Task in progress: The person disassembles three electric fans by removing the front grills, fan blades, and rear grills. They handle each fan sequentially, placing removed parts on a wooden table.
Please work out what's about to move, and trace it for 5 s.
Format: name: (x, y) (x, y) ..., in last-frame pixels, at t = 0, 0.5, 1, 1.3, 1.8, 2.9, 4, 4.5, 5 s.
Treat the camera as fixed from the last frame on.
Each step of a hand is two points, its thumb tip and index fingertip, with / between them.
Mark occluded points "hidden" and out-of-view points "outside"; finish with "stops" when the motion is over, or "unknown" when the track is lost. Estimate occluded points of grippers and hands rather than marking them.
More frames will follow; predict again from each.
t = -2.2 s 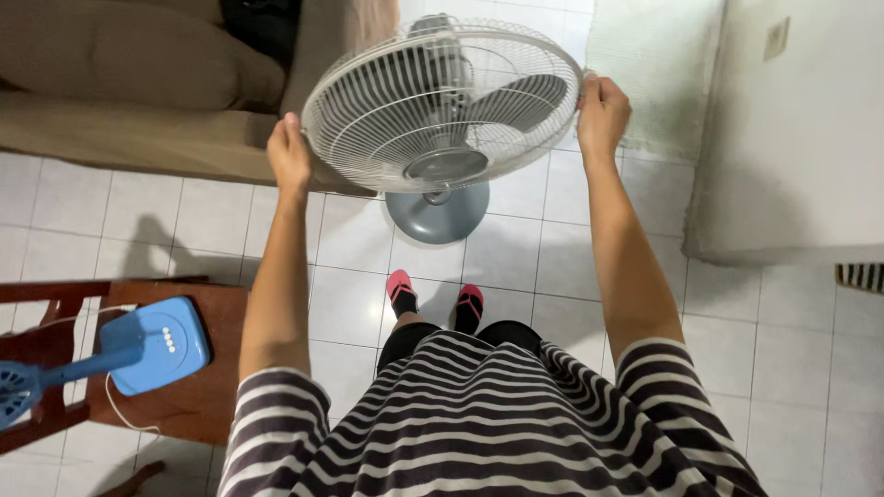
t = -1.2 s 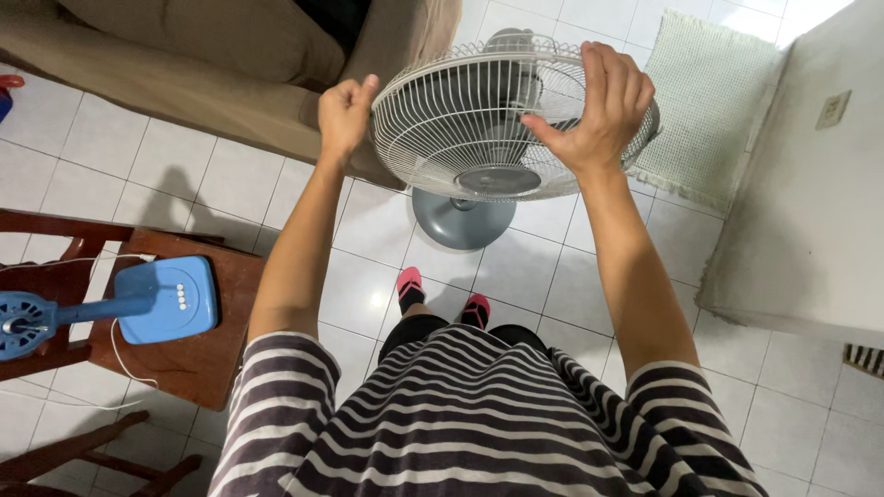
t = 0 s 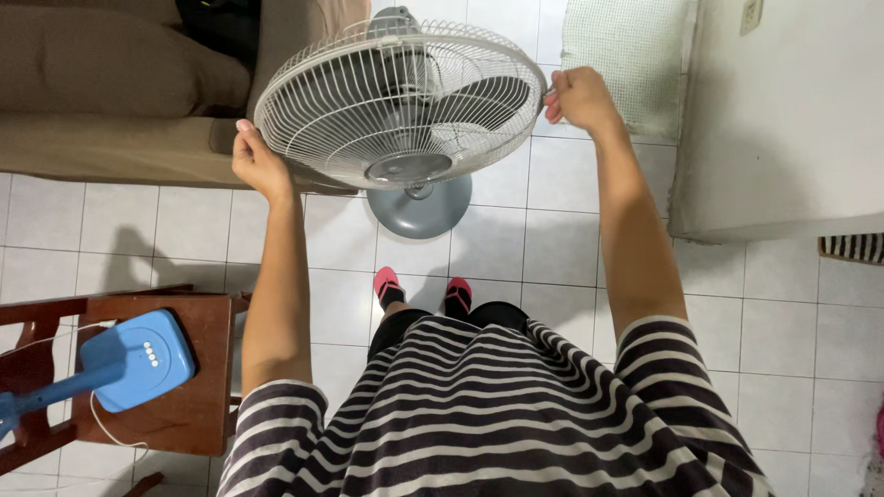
white wire front grill with gray center: (402, 117) (401, 124) (390, 173) (397, 178) (397, 177) (453, 189) (440, 209) (356, 252) (315, 432)
left hand: (241, 122)/(267, 146) (235, 128)/(266, 149) (209, 170)/(240, 179) (215, 171)/(247, 177) (217, 170)/(249, 173) (379, 201)/(387, 198) (341, 226)/(352, 212) (263, 337)/(286, 309) outside
right hand: (556, 69)/(551, 99) (562, 112)/(546, 119) (496, 170)/(475, 181) (502, 167)/(488, 173) (487, 192)/(482, 189) (568, 190)/(569, 177) (577, 170)/(557, 150) (457, 181)/(428, 197) (337, 323)/(324, 340)

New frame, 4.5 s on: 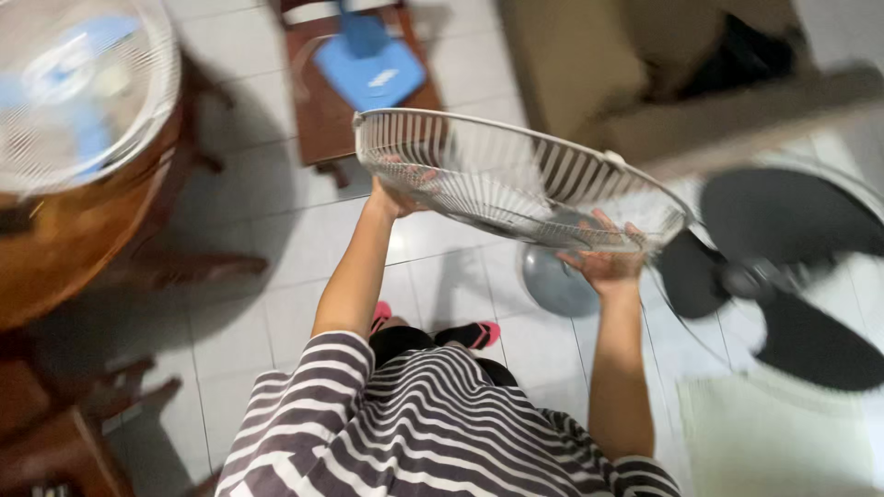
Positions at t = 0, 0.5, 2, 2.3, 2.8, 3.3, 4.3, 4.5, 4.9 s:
white wire front grill with gray center: (514, 186) (297, 279) (275, 211) (260, 229) (230, 245) (227, 244) (223, 275) (198, 283) (113, 318)
white grills with blue blade: (62, 72) (62, 72) (2, 113) outside stops
black-handled screwdrivers: hidden outside outside outside outside outside (68, 324) (107, 332) (94, 317)
left hand: (393, 156)/(421, 161) (186, 223)/(212, 213) (132, 177)/(145, 176) (137, 258)/(117, 241) (121, 262)/(61, 245) (109, 237)/(31, 236) (157, 326)/(133, 297) (153, 347)/(132, 324) (100, 364)/(63, 350)
right hand: (637, 229)/(599, 216) (464, 205)/(438, 204) (426, 184)/(409, 140) (411, 192)/(392, 148) (383, 203)/(363, 160) (374, 201)/(355, 160) (379, 222)/(354, 182) (361, 228)/(339, 187) (309, 239)/(288, 197)

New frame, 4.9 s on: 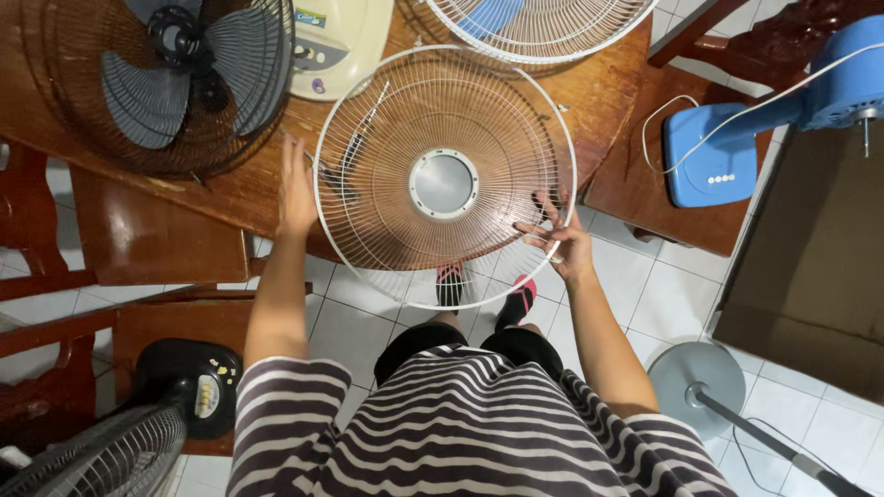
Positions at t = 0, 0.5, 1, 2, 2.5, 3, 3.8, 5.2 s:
white wire front grill with gray center: (445, 181) (486, 191) (480, 197) hidden hidden hidden hidden hidden
left hand: (308, 170)/(300, 137) (338, 150)/(340, 131) (665, 303)/(680, 310) outside/(822, 486) outside outside outside outside
right hand: (558, 236)/(560, 187) (583, 228)/(587, 205) (733, 362)/(729, 346) outside outside outside outside outside

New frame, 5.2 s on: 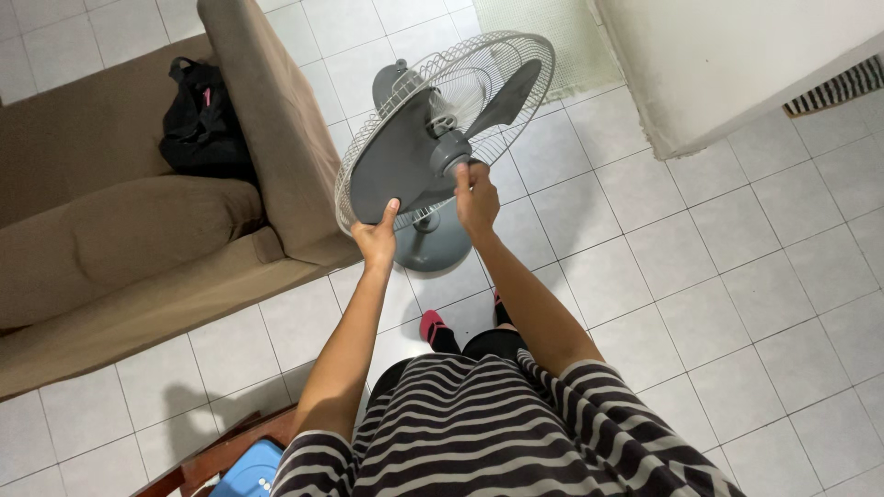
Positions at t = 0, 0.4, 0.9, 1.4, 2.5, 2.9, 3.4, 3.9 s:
dark gray three-blade propeller: (450, 149) (449, 152) (445, 150) (450, 149) (458, 152) (461, 159) (483, 167) (481, 185)
round gray blade cap: (459, 167) (458, 169) (455, 167) (460, 164) (473, 187) (498, 184) (487, 208) (485, 218)
left hand: (395, 200)/(388, 199) (394, 200)/(387, 199) (391, 199)/(384, 199) (395, 199)/(388, 197) (397, 199)/(391, 197) (400, 206)/(394, 203) (404, 193)/(391, 179) (460, 128)/(446, 104)
right hand: (465, 164)/(463, 177) (461, 164)/(465, 173) (461, 161)/(456, 177) (466, 164)/(466, 176) (490, 179)/(466, 199) (514, 172)/(492, 167) (468, 176)/(492, 167) (465, 189)/(471, 196)

